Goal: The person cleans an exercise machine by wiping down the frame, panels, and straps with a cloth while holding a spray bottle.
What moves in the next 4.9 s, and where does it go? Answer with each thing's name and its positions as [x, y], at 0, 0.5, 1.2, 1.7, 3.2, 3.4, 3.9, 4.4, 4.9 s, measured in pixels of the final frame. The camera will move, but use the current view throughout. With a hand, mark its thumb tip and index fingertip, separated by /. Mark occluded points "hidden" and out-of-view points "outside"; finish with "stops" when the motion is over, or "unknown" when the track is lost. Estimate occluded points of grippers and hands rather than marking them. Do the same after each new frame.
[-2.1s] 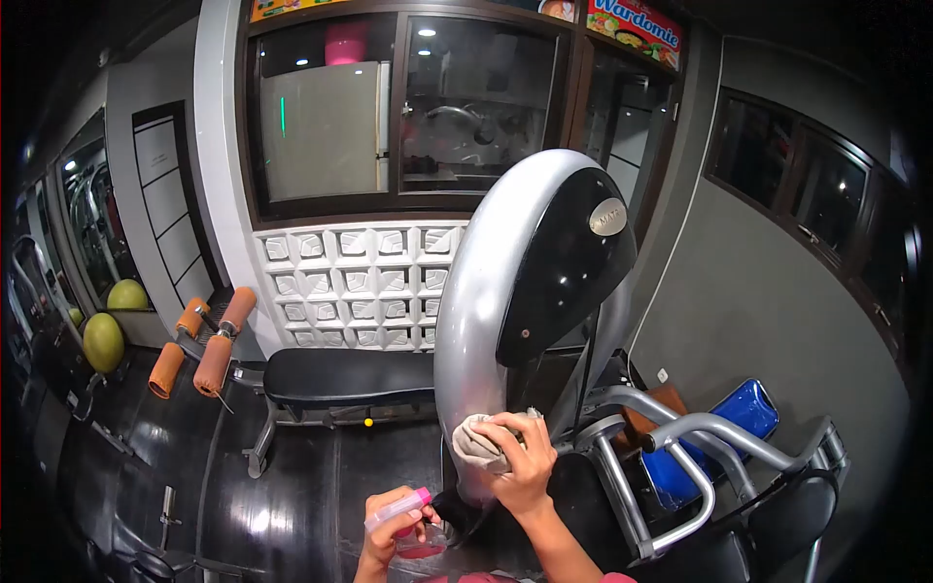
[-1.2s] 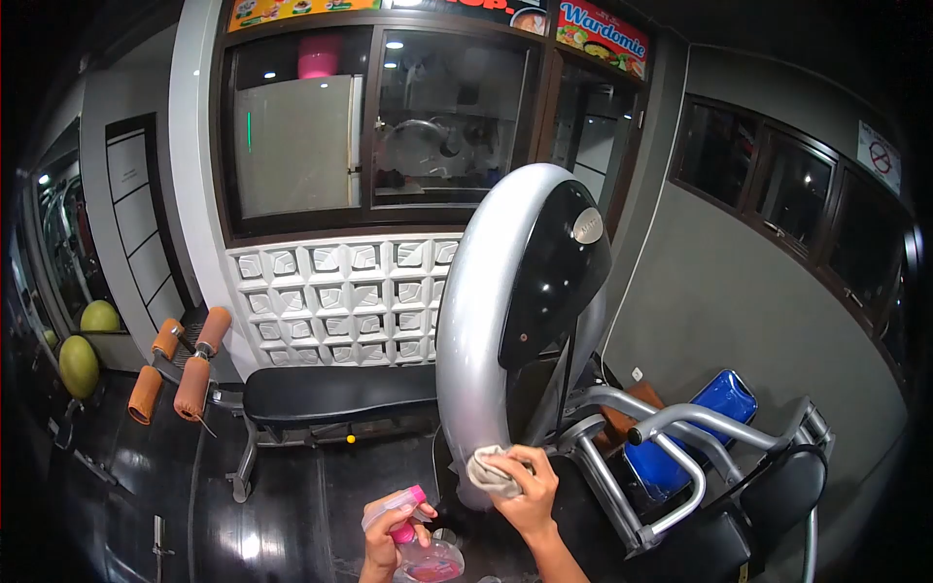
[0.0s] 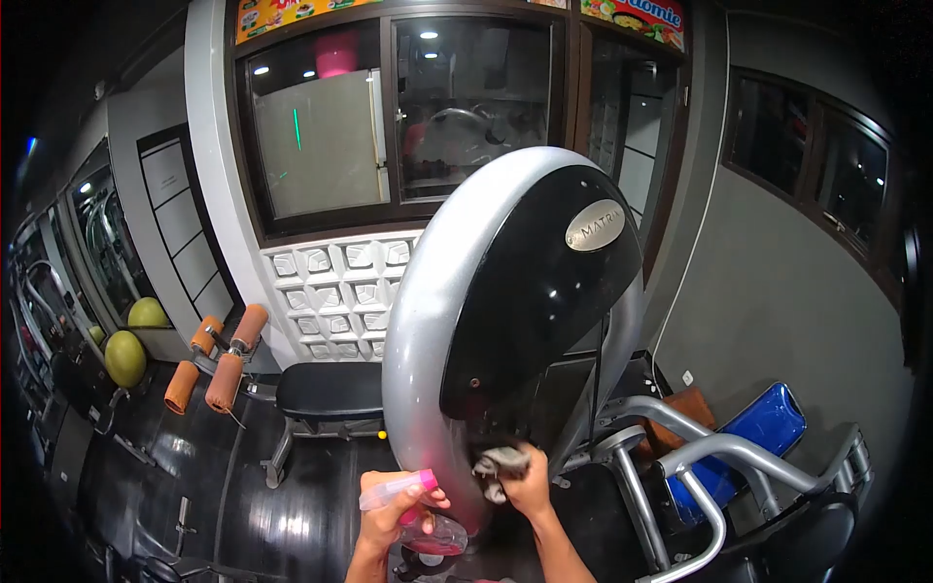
clear spray bottle with pink nozzle: [420, 519] [417, 519] [416, 520] [411, 520] [335, 498] [361, 492] [388, 478] [394, 475] [386, 476]
beige cleaning cloth: [499, 469] [495, 469] [485, 441] [453, 443] [504, 382] [498, 385] [564, 392] [471, 411] [468, 425]
left hand: [418, 481]/[438, 488] [404, 481]/[428, 485] [405, 481]/[431, 488] [399, 484]/[427, 493] [340, 448]/[372, 459] [365, 428]/[402, 445] [397, 400]/[424, 429] [391, 415]/[427, 428] [379, 418]/[424, 427]
right hand: [491, 466]/[488, 448] [485, 468]/[484, 451] [474, 435]/[482, 411] [468, 452]/[450, 421] [528, 390]/[490, 354] [517, 392]/[481, 361] [563, 396]/[557, 364] [481, 417]/[447, 388] [484, 424]/[446, 399]

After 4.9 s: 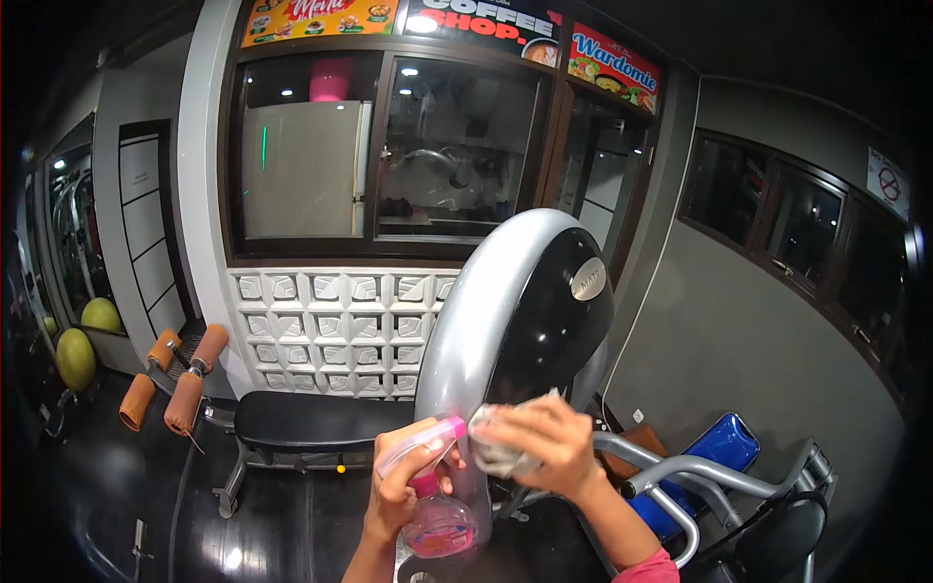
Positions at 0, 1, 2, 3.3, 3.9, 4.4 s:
clear spray bottle with pink nozzle: [429, 494] [433, 497] [425, 505] [473, 489] [479, 459] [476, 462]
beige cleaning cloth: [497, 443] [499, 415] [477, 352] [499, 295] [513, 353] [528, 379]
left hand: [426, 440]/[457, 448] [413, 446]/[444, 446] [410, 467]/[442, 466] [477, 426]/[487, 440] [461, 394]/[484, 405] [465, 401]/[484, 411]
right hand: [505, 444]/[484, 421] [511, 420]/[495, 393] [467, 409]/[438, 403] [505, 306]/[490, 283] [524, 369]/[511, 341] [538, 390]/[530, 363]

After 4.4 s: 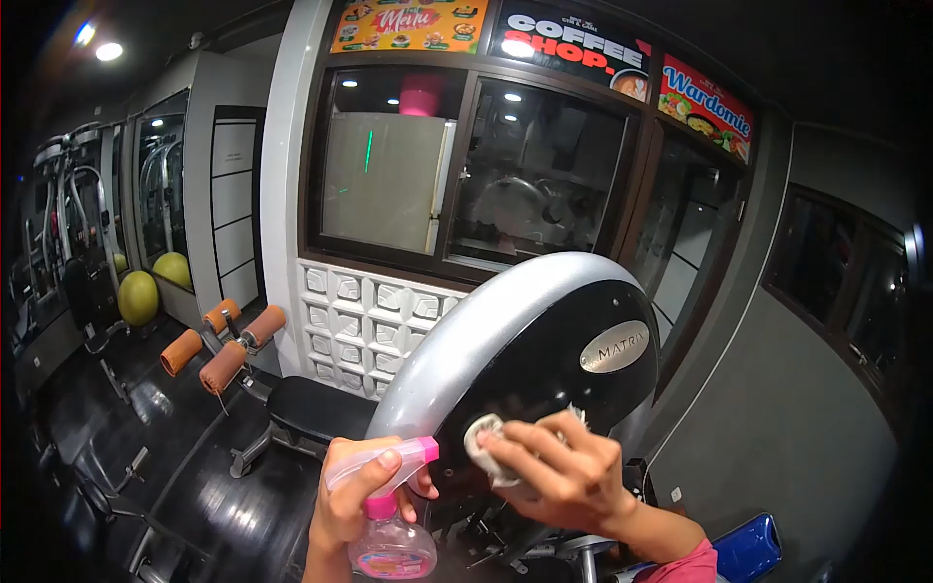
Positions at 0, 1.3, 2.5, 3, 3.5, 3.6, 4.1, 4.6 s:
clear spray bottle with pink nozzle: [385, 514] [391, 517] [477, 503] [419, 473] [410, 466] [409, 465] [394, 467] [382, 460]
beige cleaning cloth: [491, 449] [534, 469] [608, 431] [607, 399] [600, 386] [577, 390] [549, 380] [512, 381]
left hand: [389, 451]/[427, 467] [395, 452]/[425, 472] [513, 419]/[508, 451] [408, 368]/[439, 399] [377, 368]/[430, 394] [382, 374]/[433, 397] [371, 376]/[421, 415] [359, 379]/[422, 407]
right hand: [506, 464]/[493, 433] [526, 485]/[534, 454] [593, 435]/[604, 411] [596, 404]/[606, 381] [588, 389]/[599, 363] [573, 398]/[582, 371] [548, 390]/[556, 363] [516, 394]/[513, 358]

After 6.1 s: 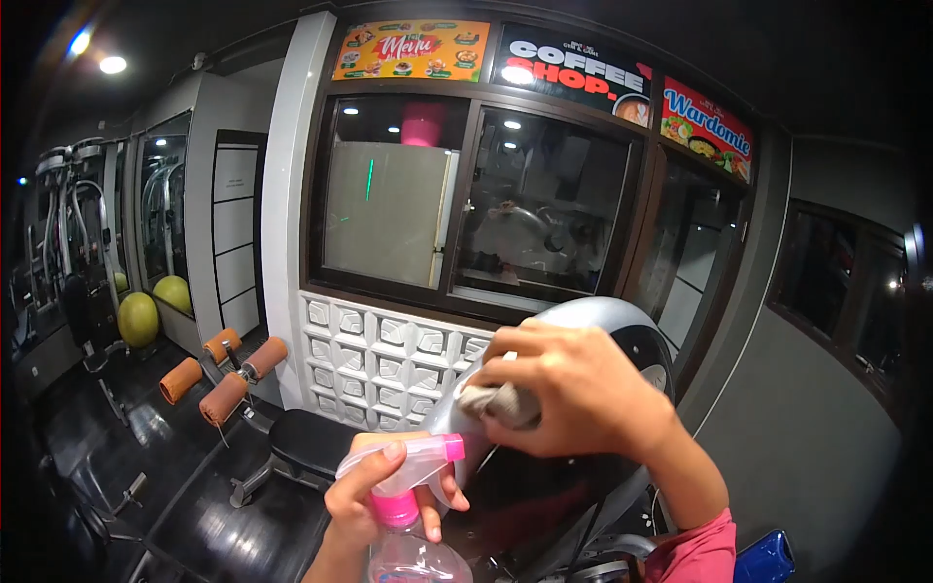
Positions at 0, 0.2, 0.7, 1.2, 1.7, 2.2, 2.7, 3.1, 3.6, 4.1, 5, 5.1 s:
clear spray bottle with pink nozzle: [402, 523] [410, 525] [432, 534] [508, 530] [504, 534] [497, 536] [492, 543] [488, 542] [487, 541] [496, 543] [591, 536] [592, 530]
beige cleaning cloth: [497, 399] [575, 328] [593, 333] [610, 357] [606, 376] [612, 405] [611, 441] [642, 443] [637, 459] [640, 470] [646, 461] [653, 455]
left hand: [382, 442]/[451, 460] [381, 444]/[447, 454] [392, 441]/[440, 450] [504, 435]/[517, 443] [502, 436]/[511, 447] [486, 435]/[505, 455] [498, 452]/[511, 460] [501, 454]/[514, 475] [496, 455]/[509, 465] [497, 459]/[512, 467] [632, 449]/[606, 477] [642, 446]/[610, 478]
right hand: [495, 415]/[491, 382] [574, 341]/[572, 315] [587, 341]/[586, 319] [602, 369]/[604, 345] [601, 387]/[605, 361] [608, 415]/[621, 391] [603, 450]/[616, 423] [631, 446]/[642, 429] [623, 465]/[635, 443] [626, 473]/[638, 452] [630, 469]/[643, 445] [639, 460]/[651, 436]

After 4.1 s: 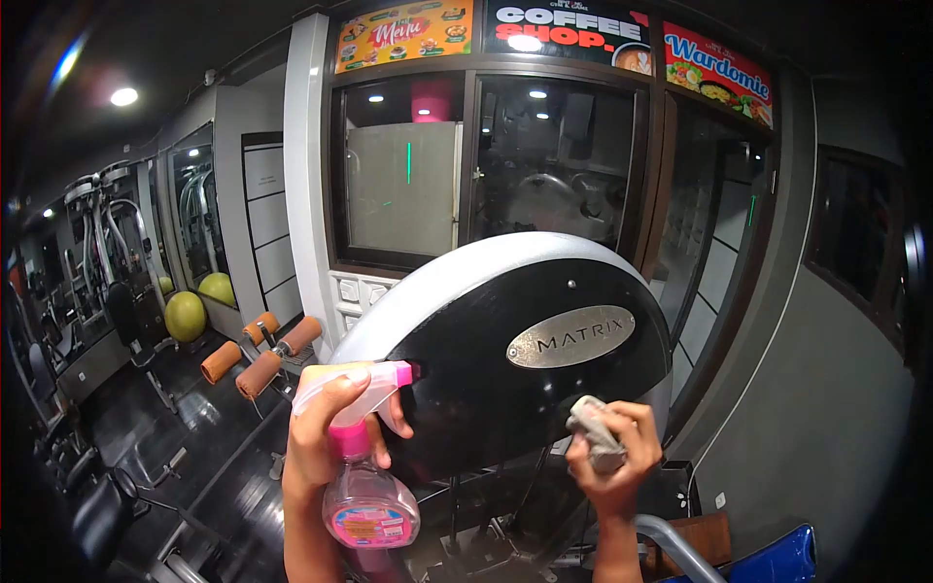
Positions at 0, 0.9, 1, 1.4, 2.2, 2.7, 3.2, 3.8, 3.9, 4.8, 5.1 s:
clear spray bottle with pink nozzle: [360, 465] [438, 481] [451, 477] [413, 424] [367, 413] [355, 390] stops
beige cleaning cloth: [595, 433] [601, 423] [616, 417] [561, 429] [586, 380] [586, 358] [575, 314] [485, 317] [481, 317] [455, 237] [538, 222]
left hand: [354, 373]/[400, 396] [496, 384]/[494, 422] [526, 387]/[507, 427] [437, 299]/[453, 359] [370, 275]/[406, 339] [367, 270]/[400, 328] [384, 272]/[414, 329] [369, 281]/[405, 331] [365, 279]/[404, 334] [364, 290]/[403, 330] [362, 285]/[403, 324]
right hand: [580, 436]/[590, 410] [583, 431]/[595, 401] [599, 422]/[610, 393] [558, 438]/[567, 410] [566, 389]/[581, 362] [568, 361]/[581, 338] [560, 312]/[565, 294] [471, 323]/[476, 290] [469, 327]/[469, 293] [464, 249]/[461, 226] [537, 234]/[533, 219]

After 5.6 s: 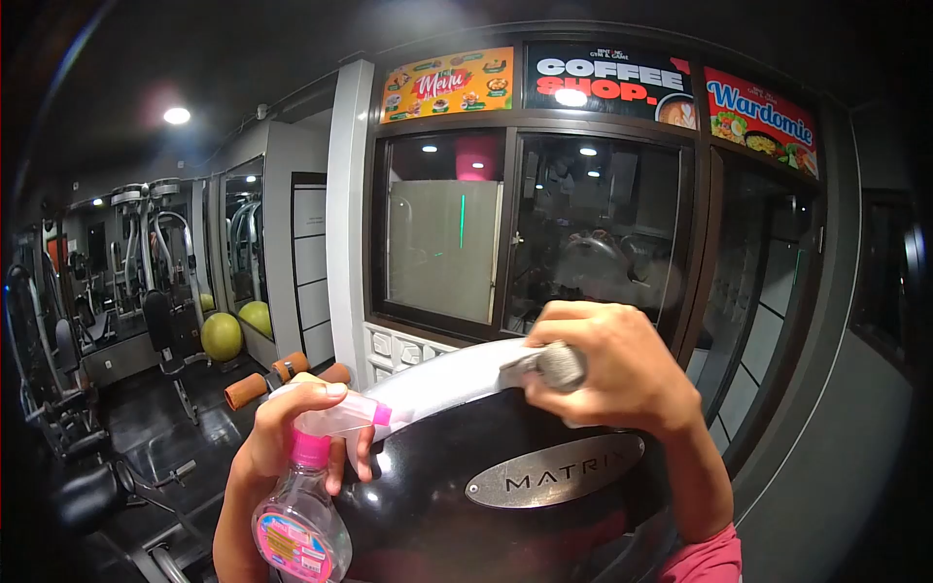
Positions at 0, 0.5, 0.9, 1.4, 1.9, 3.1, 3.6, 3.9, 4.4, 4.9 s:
clear spray bottle with pink nozzle: [306, 488] [310, 496] [310, 493] [311, 493] [316, 508] outside outside outside outside outside
beige cleaning cloth: [548, 366] [549, 402] [536, 448] [547, 481] [555, 515] [604, 538] [634, 548] [636, 563] [611, 537] [635, 503]
left hand: [327, 383]/[379, 425] [343, 387]/[377, 435] [347, 392]/[376, 443] [350, 392]/[381, 446] [353, 399]/[379, 449] outside outside outside [478, 565]/[480, 568] [465, 550]/[483, 549]
right hand: [533, 380]/[539, 351] [532, 411]/[542, 381] [533, 454]/[545, 427] [532, 488]/[538, 455] [535, 521]/[544, 493] [583, 538]/[604, 516] [621, 542]/[638, 523] [626, 553]/[639, 537] [593, 538]/[612, 517] [619, 503]/[635, 481]

